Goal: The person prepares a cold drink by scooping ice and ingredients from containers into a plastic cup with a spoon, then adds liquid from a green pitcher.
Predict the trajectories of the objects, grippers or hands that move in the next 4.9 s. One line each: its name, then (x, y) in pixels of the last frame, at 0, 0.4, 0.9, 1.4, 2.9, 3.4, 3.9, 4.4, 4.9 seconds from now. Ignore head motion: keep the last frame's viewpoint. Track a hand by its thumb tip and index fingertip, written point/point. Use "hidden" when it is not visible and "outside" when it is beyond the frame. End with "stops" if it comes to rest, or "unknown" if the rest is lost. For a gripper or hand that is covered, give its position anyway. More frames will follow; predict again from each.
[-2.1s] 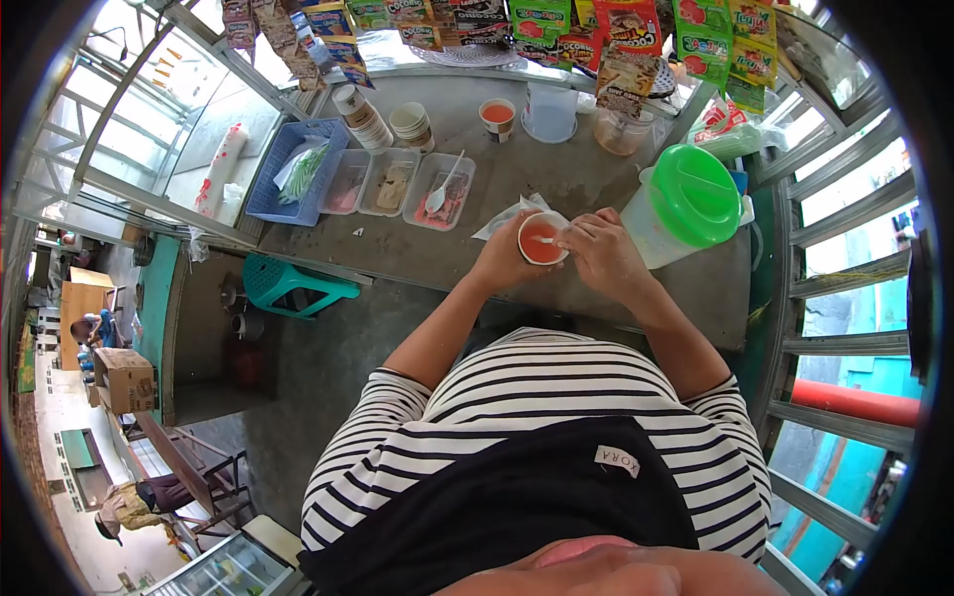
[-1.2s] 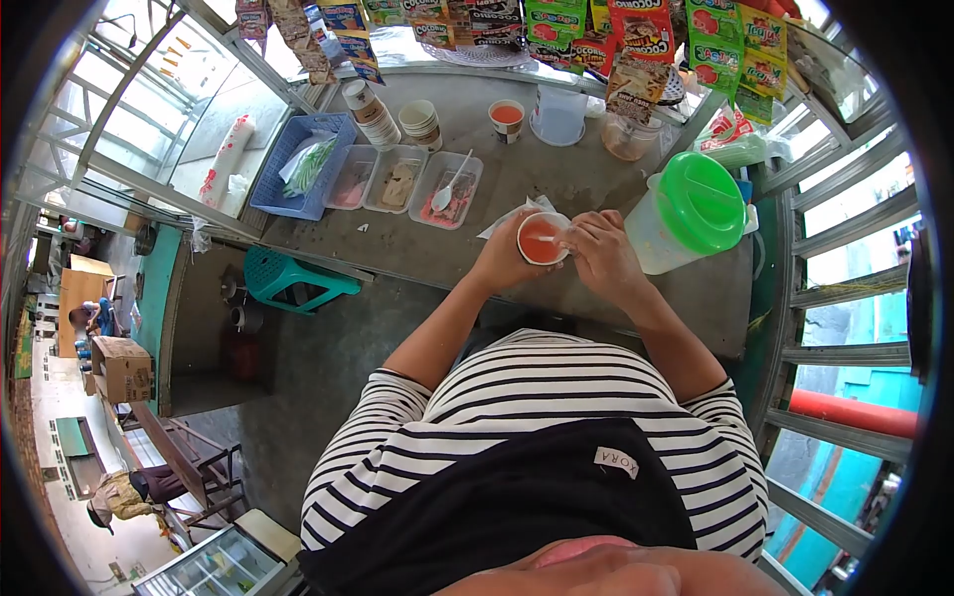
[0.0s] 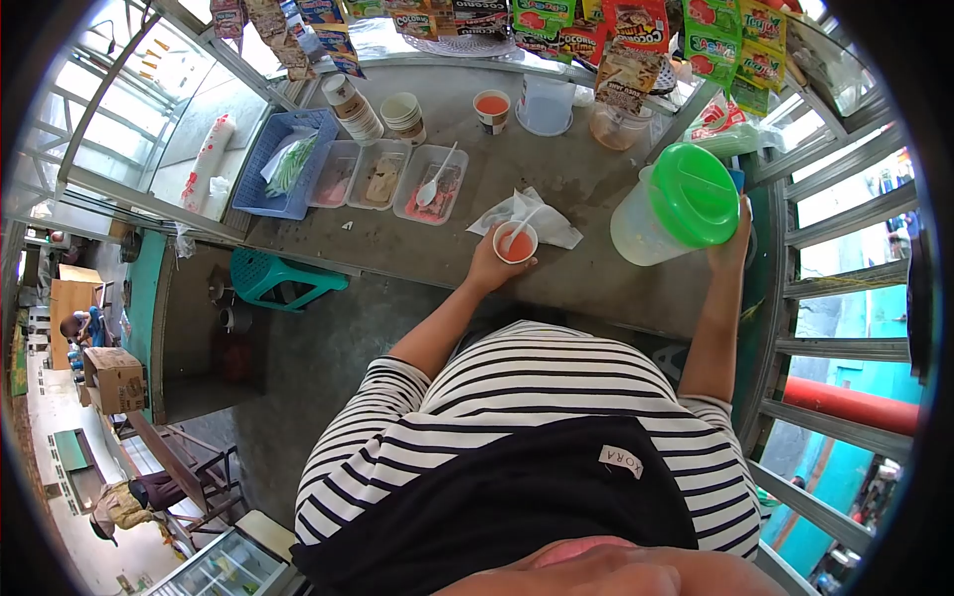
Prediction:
pitcher with green lid: (675, 206) (670, 199) (639, 198) (607, 211) (607, 207) (610, 207) (609, 207) (615, 205) (617, 204)
right hand: (742, 199)/(726, 188) (727, 177)/(704, 165) (692, 169)/(669, 153) (654, 174)/(635, 158) (654, 171)/(636, 156) (658, 170)/(639, 155) (657, 170)/(639, 155) (665, 171)/(647, 155) (666, 171)/(646, 156)

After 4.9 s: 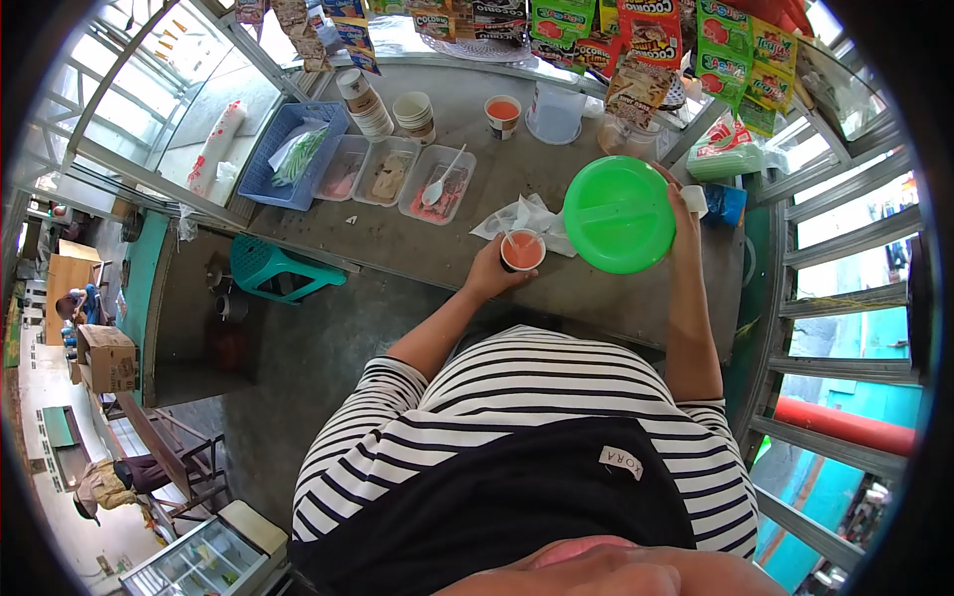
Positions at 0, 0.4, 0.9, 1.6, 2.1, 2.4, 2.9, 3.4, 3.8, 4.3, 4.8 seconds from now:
paper cup of orange drink: (522, 252) (522, 251) (522, 252) (519, 251) (491, 217) (478, 175) (464, 111) stops
white plastic spoon: (508, 235) (508, 235) (508, 235) (508, 235) (463, 178) (455, 145) (534, 173) (548, 205) (548, 204) (546, 212) hidden
pitcher with green lid: (620, 215) (648, 213) (681, 221) stops
left hand: (532, 274)/(519, 238) (534, 274)/(517, 239) (535, 275)/(519, 240) (533, 273)/(524, 238) (509, 242)/(498, 199) (497, 202)/(486, 159) (484, 125)/(468, 99) (482, 116)/(455, 96) (485, 122)/(457, 94) (477, 139)/(435, 109) (391, 222)/(386, 212)
right hand: (670, 185)/(652, 169) (704, 189)/(682, 171) (743, 215)/(727, 201) (536, 241)/(539, 232) (504, 202)/(500, 195) (525, 189)/(517, 180) (613, 217)/(602, 206) (606, 250)/(597, 241) (610, 247)/(600, 239) (601, 234)/(589, 230) (571, 252)/(586, 243)

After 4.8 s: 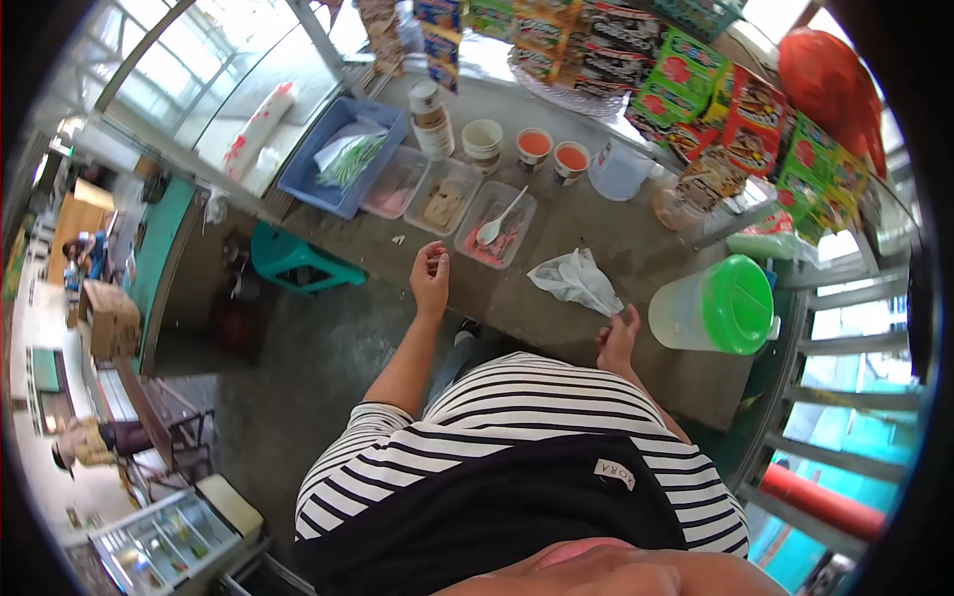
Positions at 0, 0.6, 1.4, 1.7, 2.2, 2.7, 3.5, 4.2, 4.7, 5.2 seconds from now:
left hand: (444, 254)/(439, 243) (413, 219)/(411, 207) (365, 220)/(370, 217) (365, 220)/(367, 216) (365, 221)/(367, 218) (365, 222)/(367, 218) (365, 222)/(367, 219) (365, 222)/(367, 218) (366, 228)/(369, 222) (470, 160)/(462, 120)
right hand: (612, 314)/(626, 306) (508, 218)/(506, 208) (467, 152)/(485, 119) (465, 148)/(485, 117) (471, 144)/(482, 115) (474, 147)/(474, 115) (480, 152)/(464, 125) (464, 140)/(460, 121) (464, 147)/(459, 125) (464, 144)/(462, 118)

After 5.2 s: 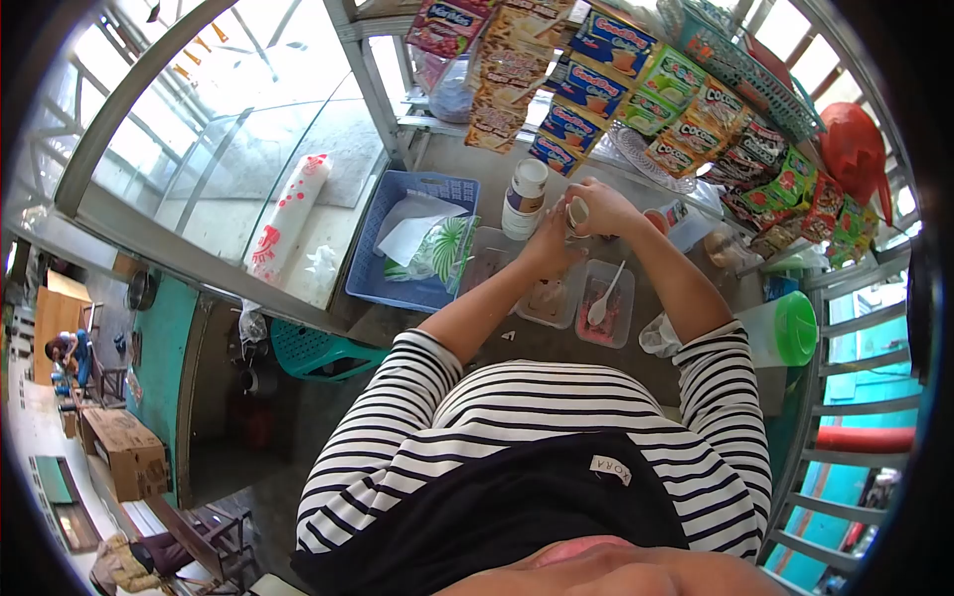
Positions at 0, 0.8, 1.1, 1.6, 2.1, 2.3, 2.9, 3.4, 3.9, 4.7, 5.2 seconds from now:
single white paper cup: (578, 212) (636, 227) (679, 294) (658, 304) stops
white plastic spoon: (604, 298) (604, 298) (604, 298) (604, 298) (604, 298) (604, 298) (599, 304) (606, 283) (567, 267) (558, 283) (556, 276)
left hand: (585, 247)/(569, 202) (580, 250)/(550, 200) (556, 275)/(545, 238) (578, 298)/(576, 279) (584, 346)/(582, 339) (552, 340)/(543, 333) (544, 325)/(539, 325) stops
right hand: (582, 231)/(571, 200) (641, 229)/(642, 198) (675, 299)/(685, 274) (658, 316)/(663, 283) (693, 319)/(691, 314) (696, 314)/(693, 308) (614, 283)/(608, 278) (631, 279)/(629, 273) (584, 269)/(587, 266) (579, 282)/(581, 282) (582, 276)/(581, 278)

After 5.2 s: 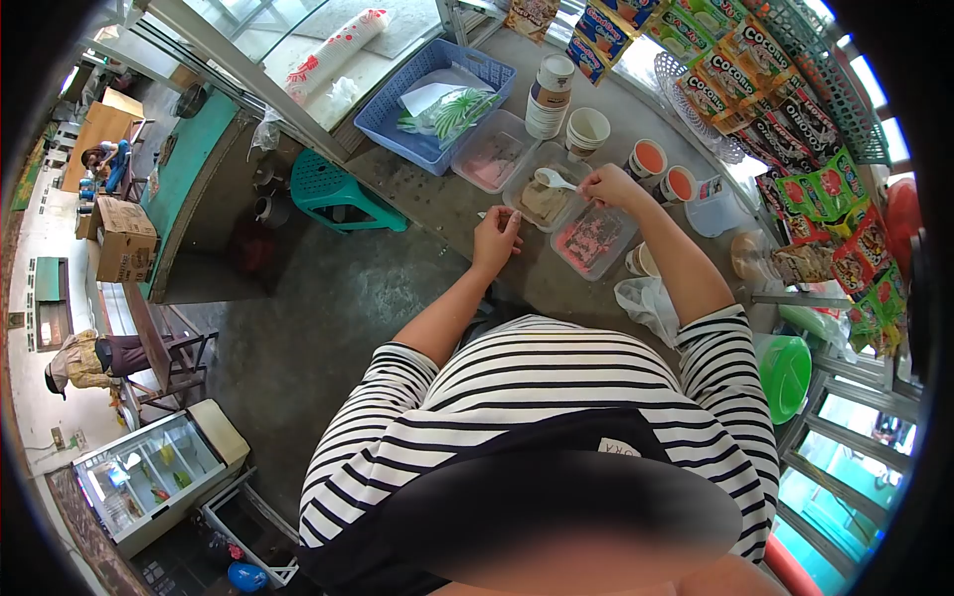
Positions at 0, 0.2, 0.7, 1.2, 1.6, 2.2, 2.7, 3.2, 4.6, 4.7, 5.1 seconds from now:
white plastic spoon: (556, 180) (576, 180) (661, 248) (667, 265) (667, 265) (676, 264) (584, 197) (549, 176) (670, 265) (672, 265) (681, 261)
right hand: (582, 192)/(581, 195) (600, 196)/(603, 202) (677, 271)/(675, 273) (681, 292)/(678, 291) (681, 292)/(680, 291) (688, 286)/(693, 281) (605, 219)/(606, 214) (566, 187)/(568, 187) (682, 291)/(680, 287) (684, 292)/(684, 287) (694, 289)/(696, 280)

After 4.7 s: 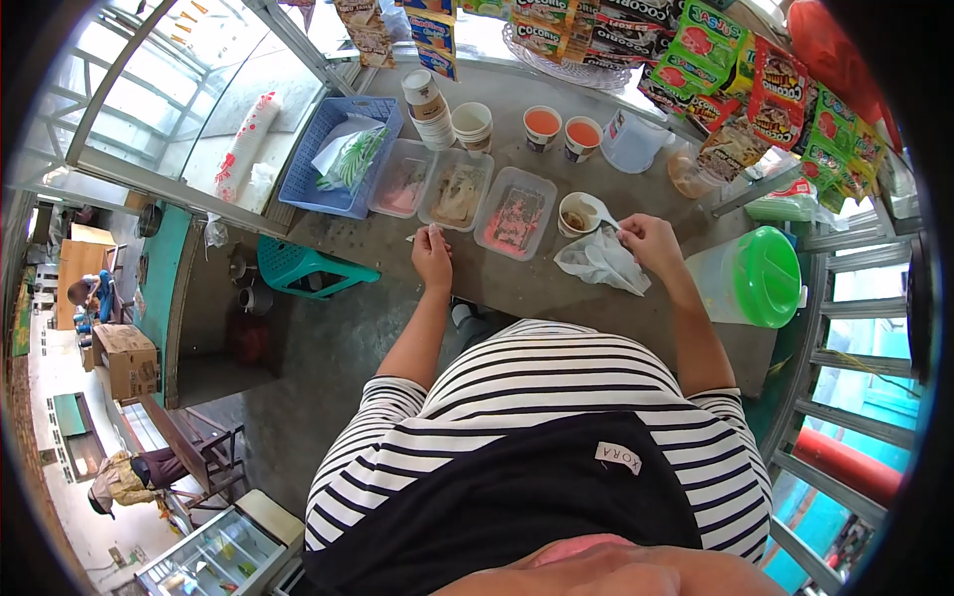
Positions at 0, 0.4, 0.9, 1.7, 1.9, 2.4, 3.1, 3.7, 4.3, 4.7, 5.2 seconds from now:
pitcher with green lid: (747, 276) (747, 276) (747, 276) (747, 276) (747, 276) (750, 281) (741, 268) (713, 252) (699, 256) (705, 258) (743, 265)
single white paper cup: (578, 216) (578, 216) (578, 216) (578, 216) (578, 216) (588, 213) (635, 234) (622, 256) (618, 265) (621, 267) (645, 271)
white plastic spoon: (602, 213) (606, 205) (475, 204) (462, 202) stops
left hand: (431, 225)/(441, 232) (430, 228)/(441, 233) (433, 228)/(443, 232) (453, 206)/(458, 208) (537, 219)/(540, 211) (591, 239)/(592, 189) (643, 255)/(631, 210) (633, 277)/(615, 228) (627, 287)/(613, 237) (628, 289)/(616, 241) (651, 294)/(646, 246)
right hand: (620, 233)/(620, 229) (627, 225)/(626, 216) (499, 218)/(493, 219) (788, 303)/(796, 298) (788, 323)/(792, 326) (803, 297)/(794, 271) (791, 260)/(775, 236) (765, 228)/(746, 208) (751, 228)/(731, 210) (757, 231)/(737, 213) (793, 252)/(774, 225)

